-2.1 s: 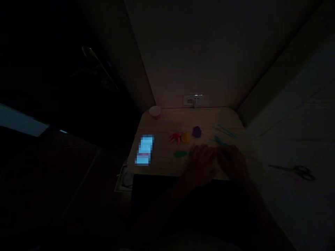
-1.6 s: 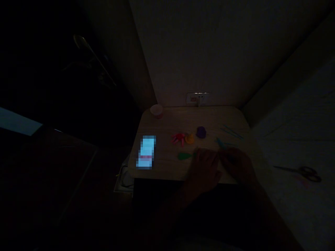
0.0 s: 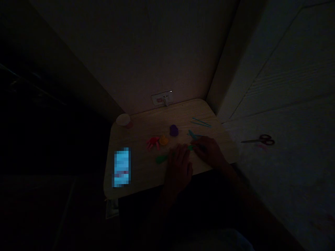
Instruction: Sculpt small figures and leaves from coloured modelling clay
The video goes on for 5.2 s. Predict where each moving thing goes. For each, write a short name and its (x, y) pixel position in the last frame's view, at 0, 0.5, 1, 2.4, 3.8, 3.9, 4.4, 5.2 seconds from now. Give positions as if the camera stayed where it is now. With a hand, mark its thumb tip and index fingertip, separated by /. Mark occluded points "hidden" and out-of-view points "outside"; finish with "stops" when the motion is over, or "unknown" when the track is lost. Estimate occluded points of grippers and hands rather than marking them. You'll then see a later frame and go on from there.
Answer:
blue clay knife tool: (193, 135) (188, 141) (189, 140) (190, 138) stops

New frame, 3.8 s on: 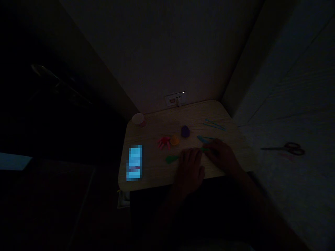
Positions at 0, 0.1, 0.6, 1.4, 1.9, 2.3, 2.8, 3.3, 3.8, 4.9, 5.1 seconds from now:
blue clay knife tool: (203, 139) (203, 140) (203, 140) (204, 140) (203, 139) (203, 139) (204, 138) (205, 137) (201, 141) (212, 137) (210, 136)
green clay leaf: (171, 159) (171, 159) (171, 159) (171, 159) (171, 159) (171, 159) (171, 159) (174, 157) (177, 160) (172, 161) (171, 161)
left hand: (204, 167)/(204, 153) (203, 167)/(204, 152) (204, 167)/(204, 152) (203, 166)/(201, 149) (203, 166)/(204, 150) (202, 166)/(206, 152) (201, 165)/(201, 152) (175, 160)/(174, 153) (177, 161)/(180, 157) (179, 163)/(180, 163) (172, 159)/(173, 157)
right hand: (205, 150)/(203, 148) (205, 150)/(203, 148) (205, 150)/(203, 149) (206, 150)/(203, 148) (208, 149)/(202, 148) (207, 148)/(203, 148) (208, 147)/(204, 147) (210, 145)/(205, 146) (205, 155)/(194, 152) (206, 149)/(205, 151) (205, 149)/(203, 150)

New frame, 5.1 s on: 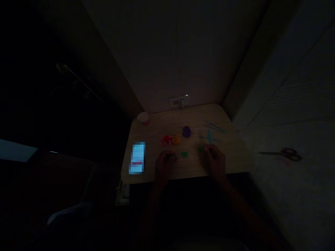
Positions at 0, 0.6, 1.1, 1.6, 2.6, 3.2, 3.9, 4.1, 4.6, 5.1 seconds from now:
blue clay knife tool: (210, 137) (209, 137) (197, 142) (190, 147) (189, 147) (191, 143) (190, 146) (190, 146) (197, 141) (196, 142)
small green clay piece: (184, 154) (184, 154) (185, 154) (191, 155) (188, 157) (188, 156) (190, 160) (191, 158) stops
left hand: (173, 156)/(174, 155) (174, 158)/(178, 156) (183, 158)/(185, 152) (190, 157)/(192, 156) (193, 157)/(190, 155) (189, 156)/(186, 156) (193, 165)/(191, 159) (192, 161)/(192, 161) (192, 162)/(191, 161) (193, 160)/(189, 152)
right hand: (205, 148)/(203, 150) (202, 149)/(200, 151) (196, 153)/(191, 157) (193, 156)/(194, 166) (193, 159)/(186, 162) (192, 158)/(190, 164) (193, 158)/(191, 166) (192, 159)/(193, 168) (193, 158)/(193, 161) (193, 158)/(192, 162)

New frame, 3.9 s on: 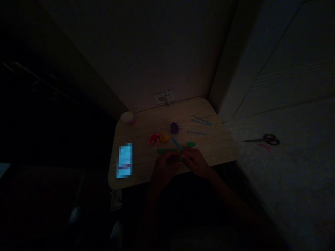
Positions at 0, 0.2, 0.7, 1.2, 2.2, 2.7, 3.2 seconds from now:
blue clay knife tool: (177, 144) (177, 144) (183, 137) (182, 139) (173, 147) (177, 144) (181, 142)
left hand: (182, 162)/(180, 157) (180, 158)/(180, 158) (180, 159)/(179, 159) (181, 157)/(177, 150) (176, 165)/(173, 163) (180, 162)/(177, 160) (177, 158)/(175, 158)
right hand: (180, 156)/(180, 163) (180, 156)/(182, 165) (180, 156)/(181, 158) (181, 155)/(181, 159) (175, 165)/(175, 163) (178, 161)/(179, 161) (180, 156)/(179, 156)

